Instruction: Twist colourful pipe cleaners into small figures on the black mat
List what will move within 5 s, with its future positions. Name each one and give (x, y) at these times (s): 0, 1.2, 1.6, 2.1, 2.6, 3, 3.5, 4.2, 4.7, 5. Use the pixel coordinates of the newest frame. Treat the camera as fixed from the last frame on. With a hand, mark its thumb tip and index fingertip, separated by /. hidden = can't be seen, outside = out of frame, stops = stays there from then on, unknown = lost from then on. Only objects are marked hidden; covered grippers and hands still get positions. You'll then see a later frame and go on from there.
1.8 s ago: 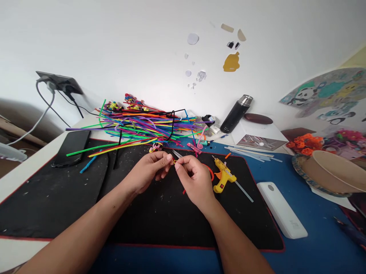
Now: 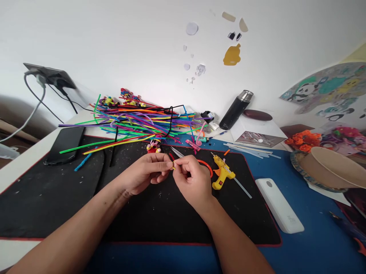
short yellow pipe cleaner piece: (173, 167) (171, 158) (172, 159) (172, 159) (172, 159) (173, 159) (174, 164) (172, 157) stops
left hand: (176, 164)/(167, 171) (172, 157)/(166, 164) (174, 159)/(167, 164) (174, 159)/(167, 163) (173, 159)/(168, 164) (175, 158)/(167, 164) (176, 162)/(170, 167) (173, 154)/(165, 163) (174, 156)/(167, 164) (175, 159)/(168, 164)
right hand: (177, 164)/(176, 167) (173, 161)/(173, 164) (174, 160)/(175, 164) (174, 159)/(175, 163) (173, 158)/(175, 162) (175, 158)/(174, 158) (175, 156)/(176, 163) (173, 160)/(174, 163) (176, 162)/(175, 165) (175, 165)/(174, 167)

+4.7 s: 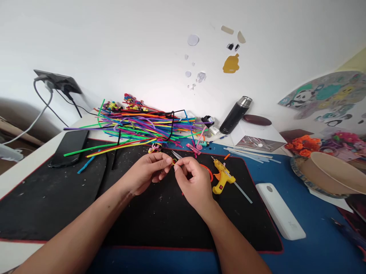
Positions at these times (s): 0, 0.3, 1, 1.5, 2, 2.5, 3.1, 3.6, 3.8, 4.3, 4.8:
left hand: (175, 160)/(169, 167) (176, 162)/(169, 167) (174, 167)/(166, 173) (175, 162)/(169, 169) (177, 162)/(171, 169) (181, 169)/(179, 164) (178, 168)/(178, 166) (177, 167)/(178, 166) (178, 168)/(177, 167) (178, 168)/(178, 166) (178, 164)/(173, 169)

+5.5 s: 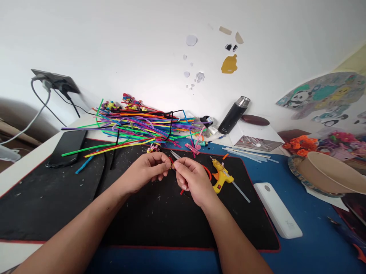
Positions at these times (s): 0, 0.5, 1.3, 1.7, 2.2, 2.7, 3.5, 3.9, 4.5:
short yellow pipe cleaner piece: (173, 166) (173, 168) (173, 169) (172, 169) (171, 171) (171, 173) (172, 169) (173, 165) (172, 169)
left hand: (174, 163)/(168, 170) (176, 164)/(170, 170) (175, 167)/(169, 173) (174, 168)/(169, 173) (172, 170)/(168, 175) (173, 172)/(168, 176) (175, 167)/(168, 173) stops
right hand: (174, 161)/(175, 169) (174, 162)/(176, 171) (173, 164)/(175, 171) (172, 165)/(175, 172) (171, 167)/(175, 174) (170, 168)/(175, 175) (173, 164)/(176, 171) (175, 161)/(177, 167) (173, 164)/(175, 172)

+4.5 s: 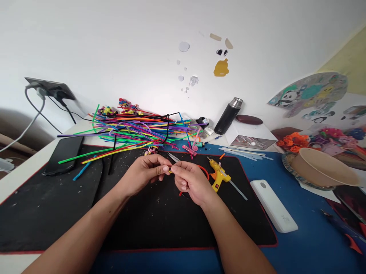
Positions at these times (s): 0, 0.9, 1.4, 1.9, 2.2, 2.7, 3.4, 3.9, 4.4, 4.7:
right hand: (170, 166)/(173, 173) (170, 168)/(173, 176) (171, 167)/(174, 174) (171, 167)/(173, 175) (170, 168)/(172, 176) (173, 163)/(175, 170) (174, 161)/(175, 166) (173, 163)/(175, 167) stops

